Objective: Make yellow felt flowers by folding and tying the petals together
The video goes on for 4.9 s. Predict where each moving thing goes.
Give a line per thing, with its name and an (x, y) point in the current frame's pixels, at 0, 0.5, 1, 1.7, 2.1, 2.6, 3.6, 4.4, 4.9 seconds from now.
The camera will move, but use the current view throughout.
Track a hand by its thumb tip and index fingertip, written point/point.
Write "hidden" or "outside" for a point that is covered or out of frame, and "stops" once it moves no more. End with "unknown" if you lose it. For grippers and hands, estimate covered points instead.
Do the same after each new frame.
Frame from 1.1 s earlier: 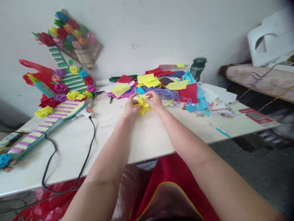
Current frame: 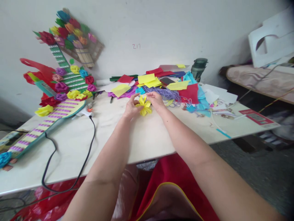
left hand: (143, 107)/(139, 95) (143, 107)/(140, 95) (143, 107)/(140, 95) (143, 107)/(140, 95) (143, 107)/(140, 95) (144, 107)/(140, 96) (143, 104)/(140, 96) (140, 104)/(140, 100) (141, 102)/(141, 104)
right hand: (146, 98)/(147, 96) (146, 98)/(146, 96) (146, 99)/(146, 96) (146, 101)/(146, 96) (147, 100)/(145, 101) (146, 100)/(145, 103) stops

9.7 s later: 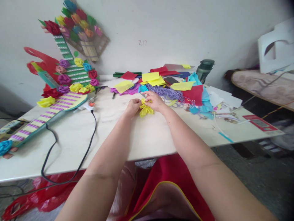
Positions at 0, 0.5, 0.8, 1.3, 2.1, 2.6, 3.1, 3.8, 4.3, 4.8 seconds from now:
left hand: (144, 105)/(142, 105) (143, 101)/(141, 102) (142, 99)/(140, 101) (143, 100)/(141, 103) (143, 100)/(141, 103) (146, 104)/(143, 105) (142, 107)/(143, 106) (148, 100)/(144, 95) (150, 107)/(144, 102) (147, 106)/(144, 105)

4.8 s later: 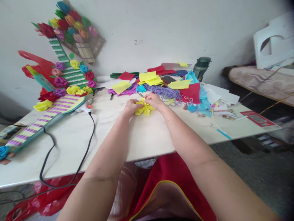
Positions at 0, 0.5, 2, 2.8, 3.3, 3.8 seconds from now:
yellow felt flower: (144, 107) (144, 108) (143, 109) (142, 101) stops
left hand: (145, 106)/(142, 105) (146, 106)/(142, 105) (142, 105)/(142, 105) (140, 102)/(142, 99) stops
right hand: (144, 102)/(146, 105) (146, 104)/(146, 105) (146, 103)/(143, 105) (145, 100)/(142, 99) stops

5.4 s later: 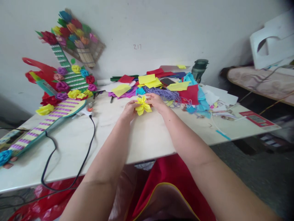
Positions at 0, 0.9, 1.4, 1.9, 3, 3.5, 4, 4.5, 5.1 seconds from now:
yellow felt flower: (143, 105) (134, 105) (136, 105) (136, 105) (140, 108) (136, 105) (137, 106) stops
thin wooden stick: hidden hidden hidden hidden hidden hidden (146, 100) (157, 79) (151, 97)
left hand: (141, 104)/(138, 103) (132, 103)/(128, 104) (133, 104)/(131, 104) (135, 103)/(132, 103) (139, 106)/(137, 105) (134, 105)/(133, 103) stops

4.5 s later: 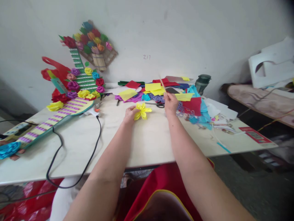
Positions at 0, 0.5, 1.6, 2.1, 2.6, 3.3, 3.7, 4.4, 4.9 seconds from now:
yellow felt flower: (142, 111) (142, 113) (143, 117) stops
thin wooden stick: (164, 88) (157, 104) (146, 105) (147, 109) (147, 107) (147, 110) (146, 109) stops
left hand: (140, 110)/(139, 109) (140, 111)/(139, 109) (142, 115)/(142, 113) (142, 116)/(142, 114) (142, 116)/(142, 115) (144, 113)/(142, 115) (144, 113)/(143, 115) stops
right hand: (166, 94)/(163, 94) (153, 104)/(152, 108) (150, 106)/(153, 112) (148, 107)/(148, 112) (147, 108)/(145, 112) (146, 110)/(147, 113) (146, 110)/(142, 107) stops

